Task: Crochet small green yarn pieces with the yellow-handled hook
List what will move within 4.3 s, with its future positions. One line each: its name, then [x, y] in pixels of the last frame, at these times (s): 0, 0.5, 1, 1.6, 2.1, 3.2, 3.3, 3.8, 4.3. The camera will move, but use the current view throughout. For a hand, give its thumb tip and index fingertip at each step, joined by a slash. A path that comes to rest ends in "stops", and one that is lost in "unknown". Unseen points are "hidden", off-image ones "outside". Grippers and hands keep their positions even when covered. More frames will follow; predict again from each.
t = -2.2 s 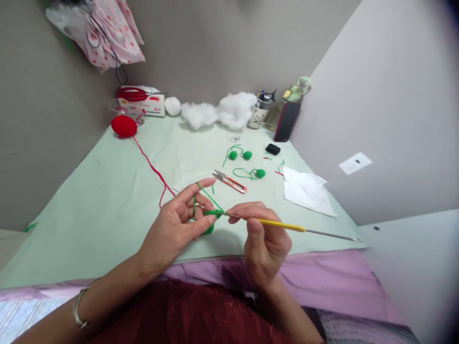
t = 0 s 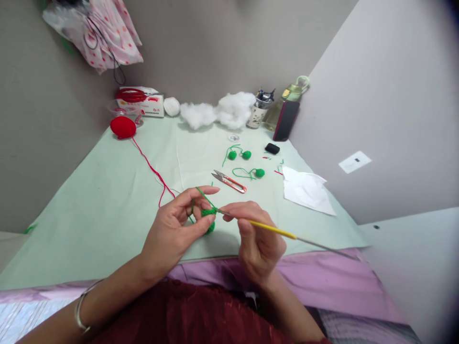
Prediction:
yellow-handled crochet hook: [273, 229] [259, 213] [262, 209] [271, 224] [276, 223] [265, 200] [268, 206] [275, 212] [277, 219]
left hand: [216, 214]/[216, 191] [224, 212]/[225, 190] [223, 208]/[225, 190] [214, 210]/[219, 190] [216, 204]/[221, 187] [218, 212]/[222, 192] [217, 211]/[221, 191] [217, 204]/[221, 186] [216, 199]/[223, 190]
right hand: [239, 220]/[227, 214] [237, 207]/[224, 208] [241, 204]/[231, 206] [240, 217]/[226, 212] [245, 213]/[233, 207] [249, 201]/[235, 204] [247, 205]/[232, 206] [249, 207]/[234, 205] [244, 208]/[233, 203]

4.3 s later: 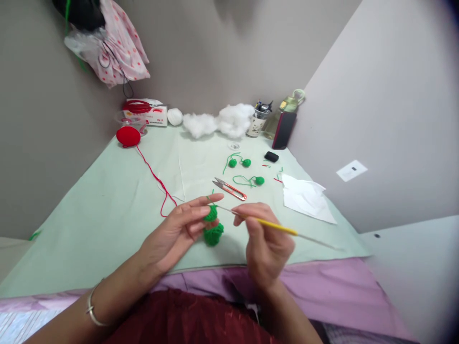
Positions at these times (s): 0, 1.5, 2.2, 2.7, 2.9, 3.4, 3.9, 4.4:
yellow-handled crochet hook: [274, 226] [239, 255] [265, 208] [270, 241] [260, 218] [267, 213] [216, 222] [158, 287]
small green crochet piece: [211, 213] [211, 218] [217, 223] [215, 219] [221, 223] [215, 220] [171, 227] [137, 248]
loose green yarn bundle: [212, 234] [212, 234] [212, 234] [212, 234] [212, 234] [212, 234] [203, 238] [176, 226]
left hand: [217, 208]/[224, 198] [225, 213]/[225, 194] [216, 216]/[223, 199] [218, 212]/[222, 198] [221, 217]/[226, 197] [220, 213]/[221, 204] [179, 211]/[179, 215] [147, 225]/[152, 235]
right hand: [244, 216]/[233, 211] [225, 225]/[216, 216] [250, 208]/[237, 212] [240, 226]/[227, 219] [241, 214]/[228, 215] [247, 212]/[235, 212] [210, 248]/[197, 247] [187, 215]/[178, 211]

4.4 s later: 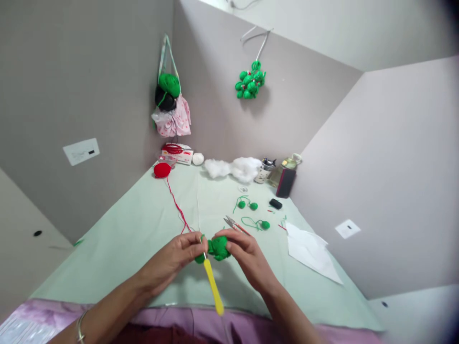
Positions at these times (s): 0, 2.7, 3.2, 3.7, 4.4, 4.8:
yellow-handled crochet hook: [213, 284] [188, 233] [186, 233] [183, 233] [185, 259] [227, 242]
small green crochet piece: [200, 256] [192, 211] [191, 210] [190, 210] [192, 227] [213, 241]
loose green yarn bundle: [219, 247] [209, 204] [209, 212] [212, 206] [185, 165] [185, 165]
left hand: [210, 241]/[206, 251] [203, 202]/[207, 200] unknown
right hand: [225, 241]/[217, 238] [223, 210]/[226, 210] [219, 210]/[217, 208] [222, 211]/[219, 205] [195, 254]/[174, 247] [228, 251]/[216, 235]

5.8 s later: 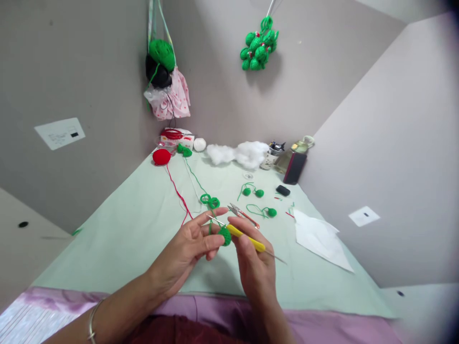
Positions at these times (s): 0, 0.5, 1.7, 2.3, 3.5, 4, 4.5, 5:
yellow-handled crochet hook: [247, 239] [263, 244] [267, 271] [243, 278] [266, 238] [275, 253] [274, 243] [281, 242]
left hand: [228, 233]/[227, 210] [225, 238]/[225, 206] [224, 233]/[224, 211] [228, 231]/[224, 206] [233, 240]/[236, 219] [227, 237]/[229, 214] [231, 235]/[233, 213] [228, 230]/[233, 219]
right hand: [240, 235]/[232, 223] [236, 236]/[232, 233] [236, 248]/[225, 241] [230, 247]/[226, 235] [245, 230]/[237, 231] [247, 240]/[234, 239] [251, 234]/[240, 235] [252, 235]/[242, 235]

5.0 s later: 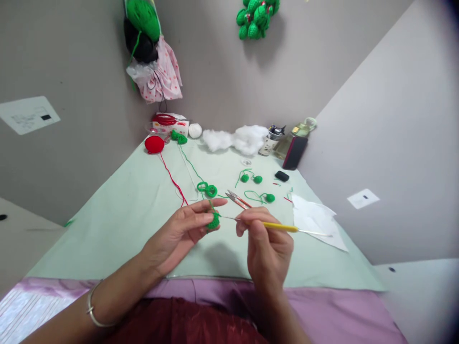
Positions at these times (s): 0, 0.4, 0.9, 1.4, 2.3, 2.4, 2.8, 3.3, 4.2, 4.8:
yellow-handled crochet hook: [278, 226] [263, 215] [246, 275] [265, 231] [270, 218] [272, 225] [277, 237] [259, 248] [262, 212] [279, 225]
small green crochet piece: [214, 220] [221, 228] [216, 225] [224, 229] [219, 228] [217, 226] [220, 223] [222, 227] [230, 227] [285, 234]
left hand: [220, 216]/[226, 204] [225, 225]/[228, 204] [224, 225]/[223, 198] [229, 226]/[229, 202] [223, 227]/[227, 206] [223, 226]/[227, 205] [226, 221]/[229, 204] [226, 218]/[230, 202] [162, 158]/[169, 163] [184, 181]/[187, 175]
right hand: [246, 220]/[235, 220] [248, 213]/[237, 218] [229, 241]/[216, 233] [236, 224]/[225, 221] [253, 216]/[239, 221] [249, 222]/[235, 224] [246, 226]/[234, 223] [236, 228]/[229, 221] [252, 210]/[242, 218] [287, 209]/[281, 220]

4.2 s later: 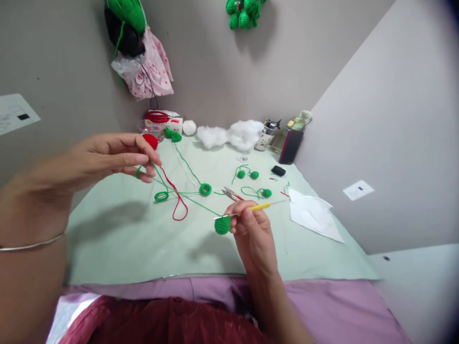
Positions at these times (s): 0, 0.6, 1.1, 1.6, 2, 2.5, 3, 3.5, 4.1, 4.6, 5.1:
yellow-handled crochet hook: [255, 208] [274, 220] [262, 205] [271, 220] [273, 233] [270, 212] [265, 213] [275, 221] [272, 219] [273, 218] [269, 213]
small green crochet piece: [222, 225] [279, 229] [231, 219] [226, 232] [224, 220] [219, 225] [222, 223] [218, 221] [223, 223] [217, 217] [219, 225]
left hand: [149, 156]/[157, 161] [175, 180]/[179, 173] [179, 185]/[183, 166] [195, 175]/[211, 224] [230, 220]/[230, 190] [224, 222]/[234, 195] [225, 221]/[234, 201] [223, 222]/[228, 197] [226, 217]/[230, 196] [223, 213]/[229, 199] [223, 222]/[228, 199]
right hand: [245, 207]/[235, 215] [281, 203]/[276, 215] [250, 202]/[240, 211] [254, 216]/[242, 221] [246, 220]/[236, 217] [257, 207]/[246, 213] [250, 211]/[239, 216] [252, 216]/[238, 219] [250, 213]/[238, 215] [251, 214]/[239, 215] [250, 210]/[238, 215]

